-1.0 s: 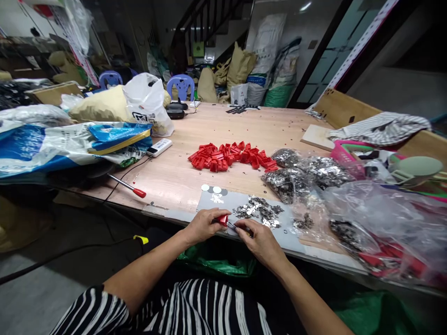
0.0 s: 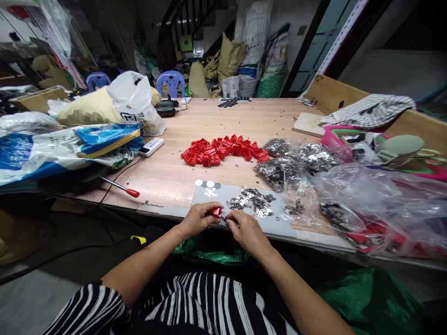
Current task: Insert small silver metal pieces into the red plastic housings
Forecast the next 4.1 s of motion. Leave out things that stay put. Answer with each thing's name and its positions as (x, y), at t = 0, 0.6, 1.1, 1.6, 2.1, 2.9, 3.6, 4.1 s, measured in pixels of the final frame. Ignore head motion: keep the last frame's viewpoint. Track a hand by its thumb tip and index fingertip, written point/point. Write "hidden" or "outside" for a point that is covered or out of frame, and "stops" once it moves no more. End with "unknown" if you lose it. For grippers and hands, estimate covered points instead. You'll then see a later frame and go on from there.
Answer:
red plastic housing: (216, 212) (217, 214) (218, 214) (216, 214) (218, 215) (216, 213) (219, 222) (219, 228)
left hand: (220, 220)/(224, 208) (221, 223)/(226, 209) (222, 222)/(225, 212) (221, 222)/(224, 213) (221, 223)/(226, 211) (223, 222)/(224, 210) (214, 211)/(219, 215) (215, 218)/(217, 224)
right hand: (230, 219)/(226, 221) (231, 222)/(226, 222) (231, 221)/(227, 223) (231, 219)/(228, 221) (229, 222)/(224, 220) (229, 221)/(223, 217) (228, 223)/(219, 215) (228, 224)/(220, 225)

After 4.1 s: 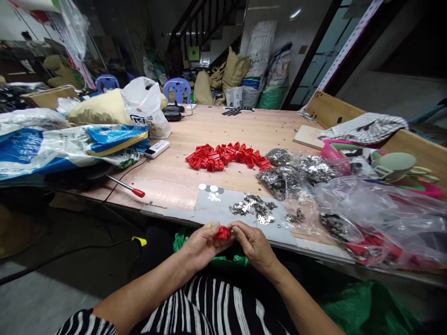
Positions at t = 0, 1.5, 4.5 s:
pile of red plastic housings: (225, 156) (230, 157) (185, 177)
left hand: (219, 223)/(221, 228) (220, 165)/(223, 152) (188, 202)/(181, 184)
right hand: (232, 229)/(224, 230) (234, 168)/(235, 150) unknown

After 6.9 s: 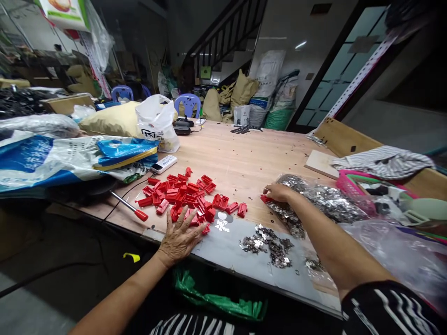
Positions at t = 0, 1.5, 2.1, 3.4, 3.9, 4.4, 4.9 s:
red plastic housing: hidden hidden (210, 280) (212, 263) (208, 265) (219, 272) (217, 267)
small yellow-handled metal pick tool: hidden hidden (223, 255) (233, 232) (235, 240) (237, 250) (241, 262)
left hand: (201, 239)/(207, 224) (198, 236)/(198, 224) (209, 259)/(214, 254) (208, 259)/(212, 247) (207, 264)/(208, 248) (226, 280)/(219, 261) (222, 278)/(219, 255)
right hand: (263, 196)/(263, 195) (211, 212)/(211, 210) (213, 262)/(213, 259) (232, 235)/(229, 235) (254, 236)/(251, 237) (242, 239)/(241, 239) (233, 261)/(234, 263)

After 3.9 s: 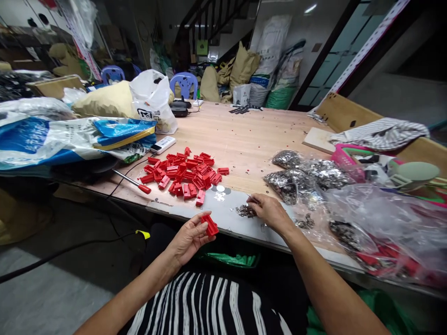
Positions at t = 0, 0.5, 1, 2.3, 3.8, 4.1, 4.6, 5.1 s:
red plastic housing: (210, 225) (219, 229) (217, 225) (220, 233) (215, 220) (217, 222) (216, 222) (219, 216)
small yellow-handled metal pick tool: (233, 206) (236, 213) (238, 221) (239, 226) (233, 217) (233, 225) (238, 222) (232, 225)
left hand: (209, 224)/(209, 213) (225, 235)/(219, 222) (222, 233)/(219, 216) (224, 242)/(225, 227) (218, 224)/(216, 208) (218, 223)/(217, 208) (222, 228)/(219, 212) (223, 225)/(228, 210)
right hand: (251, 203)/(248, 204) (240, 207)/(239, 207) (231, 220)/(232, 222) (227, 230)/(231, 228) (225, 220)/(226, 222) (226, 228)/(225, 231) (234, 224)/(230, 218) (233, 226)/(228, 225)

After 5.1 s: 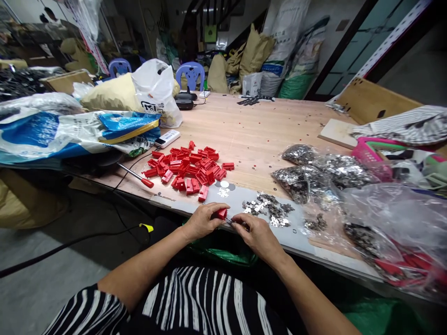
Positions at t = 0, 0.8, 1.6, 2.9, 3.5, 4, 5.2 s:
red plastic housing: (221, 213) (221, 214) (221, 216) (221, 216) (226, 224) (226, 225) (219, 241)
small yellow-handled metal pick tool: (235, 222) (230, 222) (231, 223) hidden hidden (239, 227) (245, 224)
left hand: (225, 222)/(231, 207) (227, 223)/(231, 211) (224, 224)/(230, 213) (226, 225)/(229, 213) (224, 216)/(221, 221) (222, 215)/(227, 218) (226, 239)/(220, 238)
right hand: (235, 224)/(230, 222) (236, 223)/(231, 225) (235, 224)/(231, 225) (232, 225)/(226, 223) (240, 231)/(233, 213) (237, 231)/(229, 218) (232, 225)/(230, 213)

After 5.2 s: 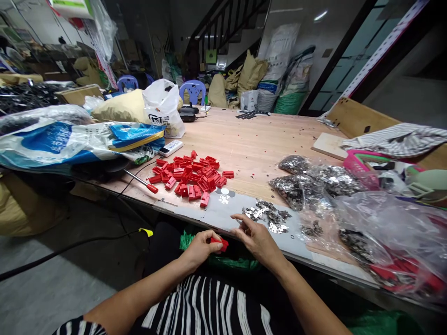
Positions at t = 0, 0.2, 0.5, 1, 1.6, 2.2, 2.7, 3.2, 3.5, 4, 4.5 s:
red plastic housing: (220, 245) (218, 235) (218, 237) hidden hidden hidden hidden hidden hidden hidden hidden
red plastic housing: (205, 199) (205, 199) (205, 199) (205, 199) (209, 208) (216, 219) (218, 223) (221, 224) (223, 228) (222, 223) (222, 229)
small yellow-handled metal pick tool: (244, 228) (244, 221) (246, 222) (250, 219) (254, 219) (250, 213) (249, 217) (248, 222) (245, 226) (243, 230) (241, 227)
left hand: (226, 242)/(221, 242) (222, 242)/(220, 235) (219, 242)/(222, 229) (219, 240)/(222, 230) (208, 205)/(209, 202) (217, 215)/(215, 215) (224, 227)/(220, 220) (217, 227)/(225, 214) (218, 229)/(229, 220) (219, 221)/(221, 208) (220, 220)/(225, 224)
right hand: (233, 229)/(230, 218) (235, 220)/(232, 214) (238, 221)/(235, 216) (244, 220)/(243, 214) (254, 218)/(249, 214) (248, 214)/(245, 215) (250, 217)/(248, 218) (240, 221)/(240, 222) (238, 225)/(235, 227) stops

